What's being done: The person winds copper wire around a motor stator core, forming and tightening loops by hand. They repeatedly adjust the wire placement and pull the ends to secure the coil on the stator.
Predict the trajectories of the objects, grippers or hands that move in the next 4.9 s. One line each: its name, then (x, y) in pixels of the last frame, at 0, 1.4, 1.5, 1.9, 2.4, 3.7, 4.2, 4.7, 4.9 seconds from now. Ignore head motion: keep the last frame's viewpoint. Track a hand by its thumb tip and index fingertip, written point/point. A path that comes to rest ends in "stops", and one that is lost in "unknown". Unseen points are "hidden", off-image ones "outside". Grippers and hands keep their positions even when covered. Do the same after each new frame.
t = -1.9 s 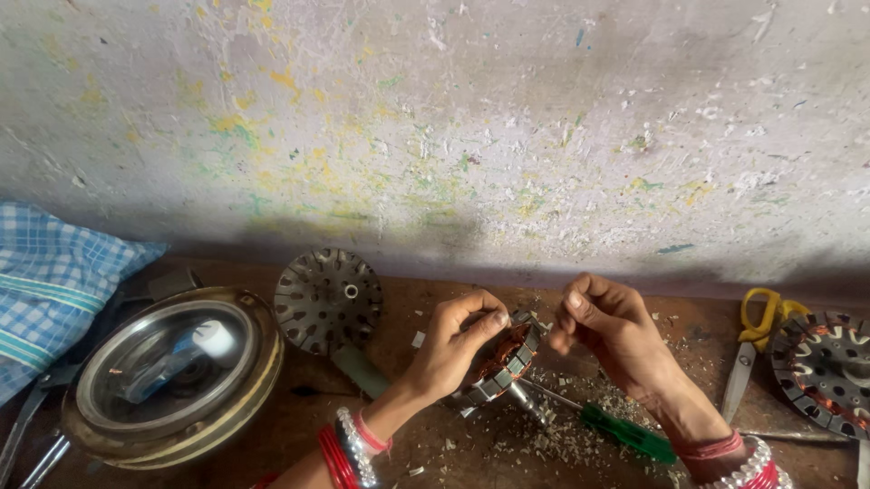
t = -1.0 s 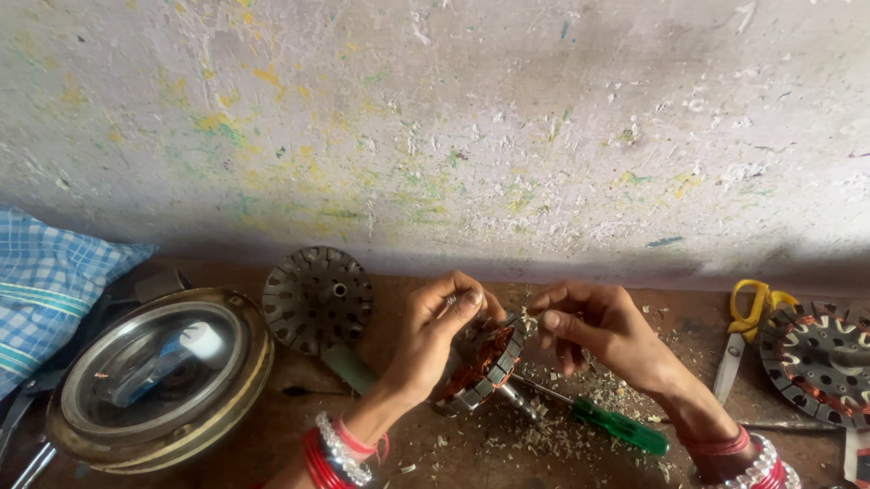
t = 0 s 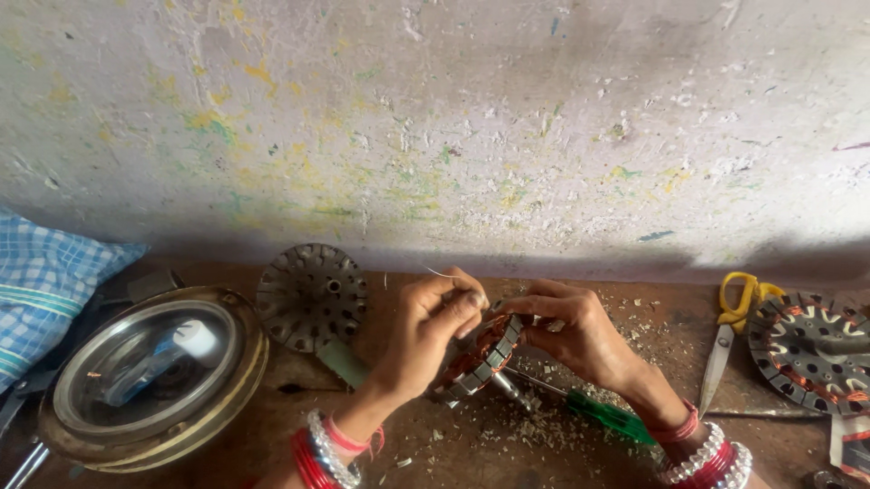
copper-wound motor stator with shaft: (484, 357) (501, 339) (498, 337) (464, 303) (476, 341) stops
thin copper wire: (462, 283) hidden hidden hidden hidden (538, 293) hidden hidden hidden
left hand: (476, 298)/(484, 315) (516, 354)/(496, 313) (512, 345)/(500, 311) (467, 299)/(467, 277) (468, 305)/(467, 288) (494, 331)/(492, 299) (490, 331)/(485, 294) (493, 335)/(487, 299) (490, 331)/(486, 306)
right hand: (523, 341)/(499, 308) (522, 336)/(504, 290) (520, 339)/(502, 288) (517, 327)/(515, 274) (539, 304)/(540, 268) (555, 284)/(556, 286) (535, 313)/(538, 295) (508, 334)/(514, 324) (515, 334)/(527, 328)

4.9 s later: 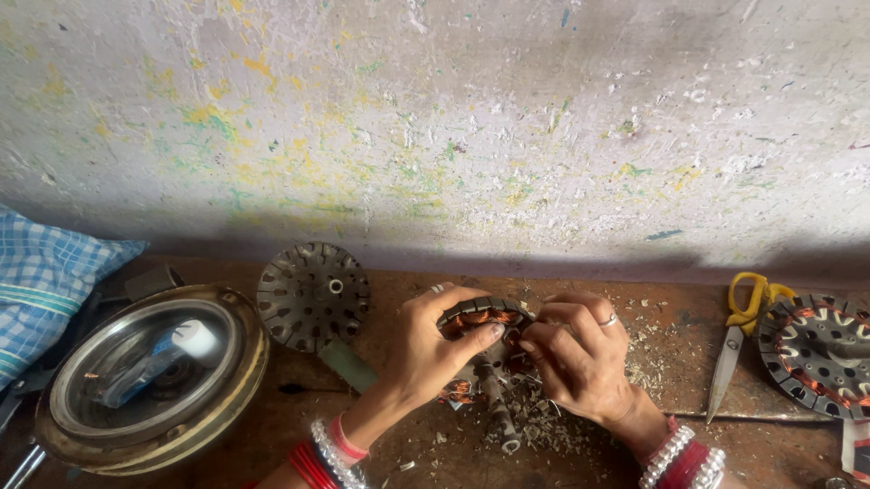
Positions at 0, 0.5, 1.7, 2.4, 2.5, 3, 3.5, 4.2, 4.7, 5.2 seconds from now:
copper-wound motor stator with shaft: (485, 342) (485, 347) (488, 342) (491, 344) (493, 344) (493, 345) (492, 341) (496, 349) (505, 353) (504, 354)
left hand: (495, 332)/(491, 306) (503, 332)/(495, 314) (498, 355)/(501, 314) (505, 362)/(508, 324) (505, 362)/(501, 331) (501, 359)/(498, 333) (507, 351)/(497, 331) (508, 354)/(501, 341) (512, 366)/(503, 342) (513, 362)/(504, 344)
right hand: (521, 335)/(533, 329) (540, 323)/(542, 322) (518, 336)/(527, 315) (530, 326)/(534, 318) (526, 329)/(536, 317) (539, 317)/(535, 316) (535, 324)/(529, 313) (526, 336)/(535, 328) (545, 330)/(536, 323) (530, 322)/(530, 322)

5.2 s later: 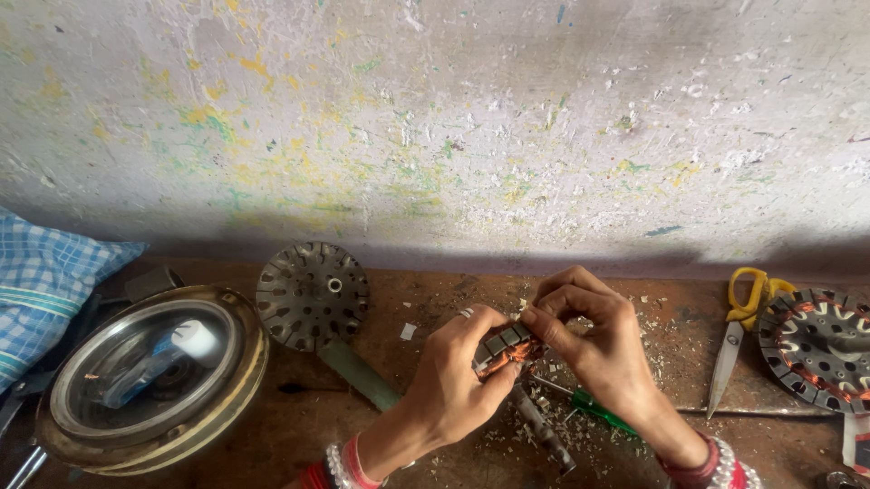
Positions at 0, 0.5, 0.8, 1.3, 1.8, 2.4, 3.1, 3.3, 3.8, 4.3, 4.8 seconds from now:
copper-wound motor stator with shaft: (506, 353) (514, 351) (519, 358) (522, 353) (503, 345) (492, 322) (479, 322) stops
thin copper wire: hidden (540, 309) hidden hidden hidden hidden (498, 291) (496, 293) (511, 292) stops
left hand: (515, 361)/(506, 344) (516, 366)/(511, 345) (519, 371)/(516, 348) (518, 367)/(521, 346) (513, 369)/(513, 338) (485, 330)/(482, 306) (499, 341)/(480, 294) (494, 332)/(479, 305) (497, 341)/(479, 307) (493, 336)/(480, 300) (490, 340)/(479, 314)
right hand: (532, 320)/(532, 321) (555, 294)/(542, 295) (541, 317)/(539, 323) (546, 300)/(547, 314) (543, 351)/(536, 332) (522, 324)/(516, 300) (509, 298)/(506, 288) (508, 304)/(512, 303) (521, 286)/(518, 285) (531, 304)/(526, 306) (521, 334)/(513, 326)

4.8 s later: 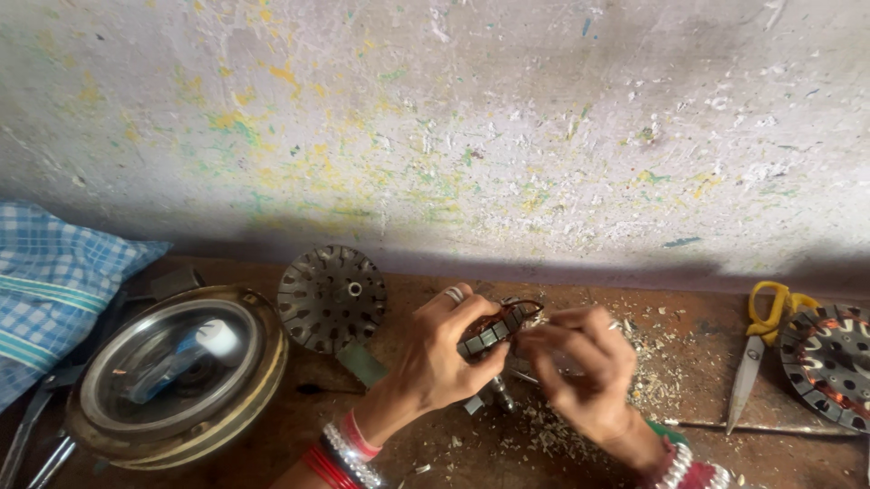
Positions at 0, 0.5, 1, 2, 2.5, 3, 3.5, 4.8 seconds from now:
left hand: (504, 346)/(493, 320) (500, 346)/(495, 317) (502, 349)/(496, 312) (501, 348)/(494, 313) (499, 348)/(493, 317) (502, 347)/(493, 314) (506, 346)/(498, 306) (511, 347)/(496, 303)
right hand: (535, 341)/(528, 334) (518, 341)/(525, 324) (523, 344)/(525, 327) (521, 346)/(529, 325) (519, 348)/(521, 331) (520, 346)/(524, 321) (538, 333)/(540, 324) (548, 309)/(542, 307)

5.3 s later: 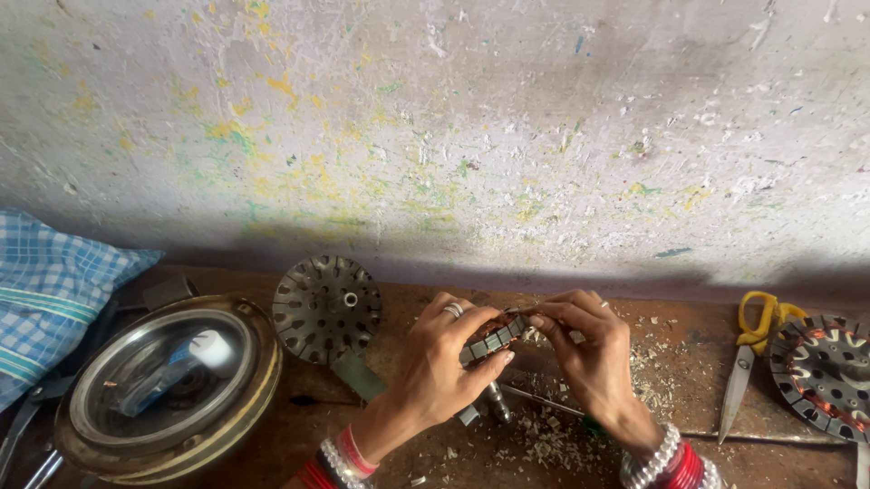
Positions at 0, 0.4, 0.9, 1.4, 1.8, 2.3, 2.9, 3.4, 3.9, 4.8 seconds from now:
copper-wound motor stator with shaft: (492, 341) (484, 339) (485, 353) (472, 353) (476, 351) (478, 352) (480, 349) (476, 353) (475, 357) (470, 356)
thin copper wire: (525, 311) (526, 309) (514, 316) (515, 309) (521, 311) (519, 310) (514, 313) (514, 306) (510, 311) (498, 295)
left hand: (504, 355)/(490, 317) (500, 360)/(493, 331) (507, 323)/(502, 335) (500, 320)/(497, 321) (496, 322)/(502, 322) (493, 324)/(500, 325) (493, 316)/(489, 317) (496, 319)/(495, 317) (487, 317)/(495, 320) (486, 313)/(488, 318)
right hand: (535, 318)/(533, 310) (545, 319)/(532, 300) (529, 306)/(528, 306) (533, 310)/(525, 305) (530, 335)/(522, 328) (535, 324)/(531, 328) (521, 336)/(513, 337) (536, 325)/(526, 323) (545, 297)/(538, 303) (529, 292)/(522, 279)

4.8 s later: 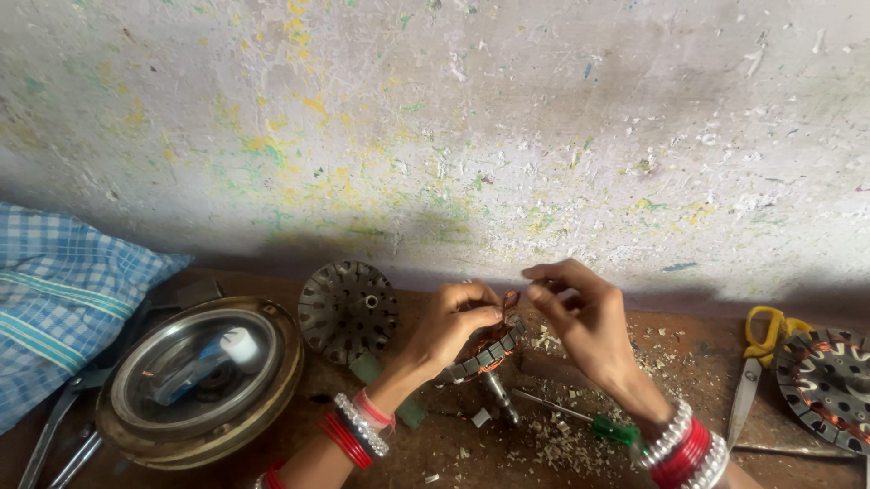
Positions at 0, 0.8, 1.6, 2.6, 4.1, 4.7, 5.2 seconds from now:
thin copper wire: (510, 299) (502, 309) (496, 323) (508, 325) (522, 322) (514, 322) (510, 323)
left hand: (498, 316)/(499, 321) (492, 304)/(492, 315) (503, 291)/(490, 320) (495, 334)/(485, 333) (507, 320)/(509, 321) (503, 317)/(506, 319) (499, 308)/(500, 315)
right hand: (538, 297)/(533, 285) (528, 324)/(512, 309) (512, 336)/(504, 338) (538, 318)/(519, 328) (532, 338)/(541, 344) (534, 338)/(528, 327) (529, 339)/(526, 328)

